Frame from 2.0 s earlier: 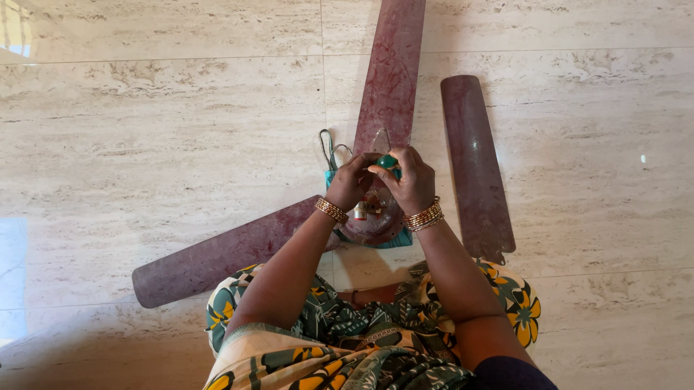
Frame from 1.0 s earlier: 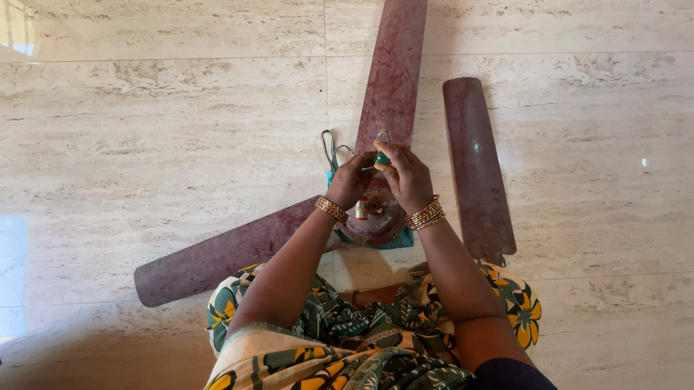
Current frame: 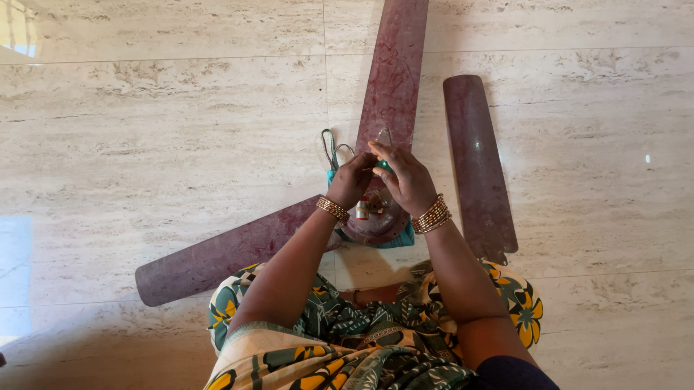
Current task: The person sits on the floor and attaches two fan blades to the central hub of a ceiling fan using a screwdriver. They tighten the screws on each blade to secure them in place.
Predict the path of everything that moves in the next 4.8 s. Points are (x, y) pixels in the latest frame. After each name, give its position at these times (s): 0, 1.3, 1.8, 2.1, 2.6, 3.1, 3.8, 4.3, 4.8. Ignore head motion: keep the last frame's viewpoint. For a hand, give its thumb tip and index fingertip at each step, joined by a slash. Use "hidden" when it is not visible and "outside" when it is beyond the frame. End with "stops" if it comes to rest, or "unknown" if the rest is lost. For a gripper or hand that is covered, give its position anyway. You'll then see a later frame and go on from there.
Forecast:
green-handled screwdriver with yellow shaft: (384, 165) (383, 160) (386, 161) (388, 162) (383, 158) (382, 156) (383, 156) (455, 168) (403, 218)
left hand: (371, 173)/(377, 157) (376, 175)/(379, 153) (379, 175)/(382, 155) (378, 174)/(380, 155) (376, 170)/(377, 153) (374, 169)/(376, 151) (375, 169)/(377, 150) (345, 144)/(343, 127) (332, 149)/(330, 137)
right hand: (373, 171)/(374, 141) (367, 163)/(384, 145) (367, 165)/(390, 151) (369, 166)/(388, 151) (382, 161)/(378, 139) (378, 159)/(378, 139) (378, 160)/(383, 141) (462, 136)/(464, 126) (400, 223)/(400, 209)

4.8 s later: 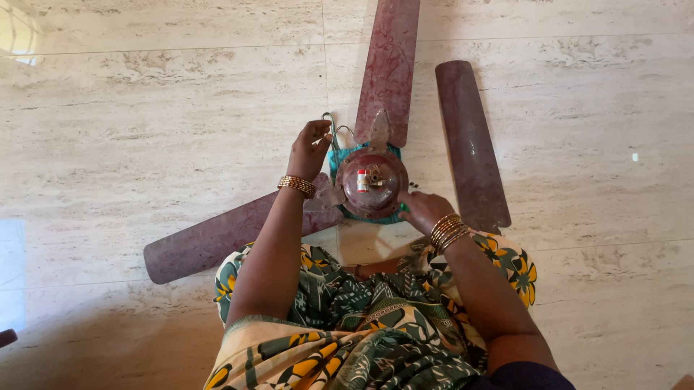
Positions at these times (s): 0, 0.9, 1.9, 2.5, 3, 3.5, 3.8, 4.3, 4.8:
green-handled screwdriver with yellow shaft: (402, 208) (442, 228) (425, 236) (388, 235) (393, 205) (416, 206) (526, 202) (535, 243) (527, 239)
left hand: (329, 137)/(327, 125) (373, 246)/(369, 230) (383, 263)/(373, 253) (377, 259)/(372, 250) (384, 257)/(380, 255) (389, 259)/(382, 254) (395, 260)/(388, 255) (397, 248)/(393, 228) (401, 243)/(397, 226)
right hand: (400, 213)/(399, 198) (395, 212)/(394, 202) (382, 262)/(379, 241) (372, 235)/(381, 221) (383, 203)/(393, 190) (407, 206)/(413, 195) (499, 180)/(508, 178) (476, 226)/(504, 191) (466, 216)/(495, 183)

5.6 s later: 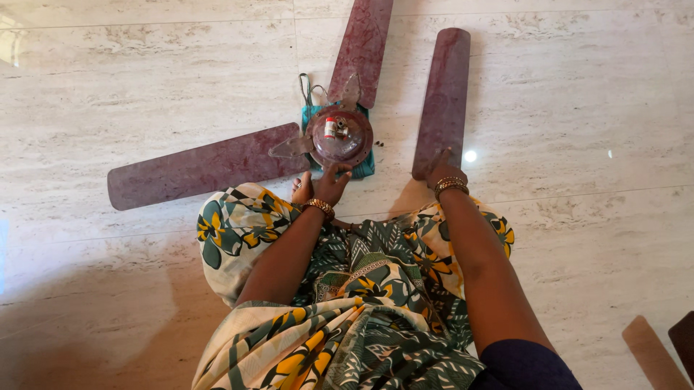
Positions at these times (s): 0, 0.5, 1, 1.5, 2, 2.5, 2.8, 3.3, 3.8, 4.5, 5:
green-handled screwdriver with yellow shaft: hidden hidden (464, 178) (435, 182) (415, 166) (419, 181) (412, 181) (451, 183) (433, 171) (454, 174) hidden
single maroon fan blade: (444, 106) (450, 111) (449, 113) (435, 120) (431, 116) (431, 116) (431, 116) (431, 119) (443, 149) (430, 177) (425, 186)
left hand: (350, 175)/(348, 168) (354, 177)/(355, 171) (348, 182)/(348, 176) (356, 193)/(356, 187) (360, 191)/(361, 187) (354, 181)/(359, 188) (349, 177)/(354, 180) (353, 181)/(360, 185) (363, 186)/(363, 195) (360, 181)/(356, 179) (356, 170)/(359, 166)
right hand: (423, 171)/(450, 147) (423, 172)/(443, 149) (419, 172)/(408, 157) (392, 168)/(392, 159) (380, 146)/(379, 146) (379, 171)/(380, 163) (372, 167)/(374, 165) (412, 198)/(392, 164) (380, 198)/(387, 169) (403, 157)/(412, 154) (408, 156)/(421, 162)

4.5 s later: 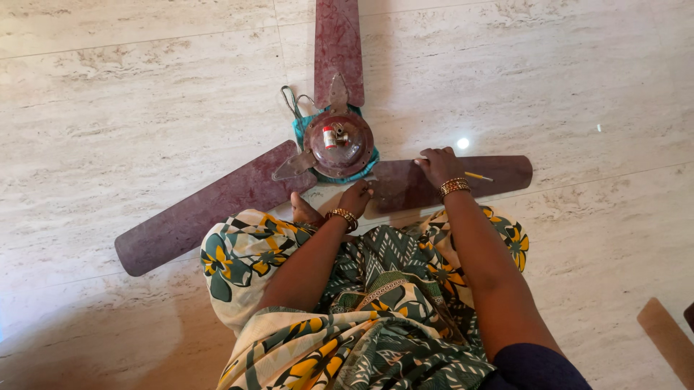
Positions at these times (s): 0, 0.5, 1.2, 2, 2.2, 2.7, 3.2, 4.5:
green-handled screwdriver with yellow shaft: (468, 174) hidden hidden hidden hidden hidden hidden (425, 177)
left hand: (373, 190)/(367, 188) (368, 180)/(370, 174) (375, 185)/(369, 177) (374, 186)/(368, 177) (374, 187)/(368, 178) (374, 188)/(369, 178) (374, 188)/(368, 179) (366, 163)/(378, 161)
right hand: (415, 161)/(423, 157) (419, 160)/(433, 164) (420, 161)/(433, 166) (419, 163)/(432, 168) (419, 163)/(432, 167) (419, 162)/(432, 166) (415, 163)/(429, 161) (382, 177)/(383, 167)

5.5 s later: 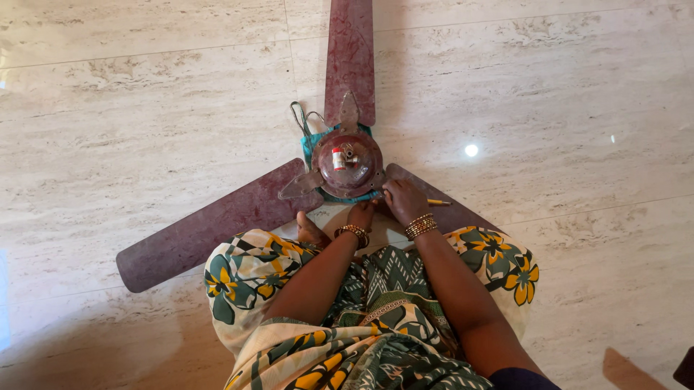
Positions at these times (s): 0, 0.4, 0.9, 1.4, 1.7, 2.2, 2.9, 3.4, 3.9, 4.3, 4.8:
green-handled screwdriver with yellow shaft: (434, 202) (432, 191) (424, 182) (427, 180) (427, 181) (429, 182) (429, 187) (430, 190) (428, 193) (433, 200) (427, 232)
right hand: (386, 192)/(387, 187) (388, 176)/(388, 170) (380, 173)/(382, 172) (380, 178)/(382, 175) (378, 177)/(384, 174) (379, 177)/(387, 176) (380, 178)/(386, 176) (382, 178)/(387, 177) (382, 181)/(385, 177) (388, 182)/(391, 176) (379, 222)/(382, 214)

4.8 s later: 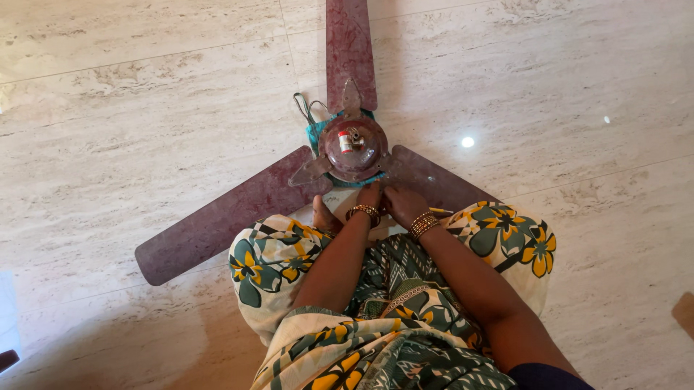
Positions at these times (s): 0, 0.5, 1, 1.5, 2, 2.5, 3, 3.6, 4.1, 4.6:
green-handled screwdriver with yellow shaft: (436, 210) (434, 208) (446, 198) (440, 183) (434, 166) (433, 165) (434, 164) (434, 164) (435, 167) (446, 143)
left hand: (376, 177)/(381, 185) (372, 176)/(373, 187) (381, 177)/(389, 179) (386, 187)/(375, 180) (387, 182)/(378, 176) (384, 187)/(387, 184) (387, 186)/(388, 185) (386, 187)/(387, 187) (387, 186)/(387, 184) (381, 163)/(379, 155)
right hand: (387, 204)/(389, 196) (387, 205)/(388, 201) (392, 192)/(386, 182) (391, 168)/(392, 163) (388, 166)/(388, 163) (385, 171)/(386, 161) (386, 168)/(388, 162) (385, 168)/(389, 163) (385, 170)/(388, 163) (427, 140)/(430, 120)

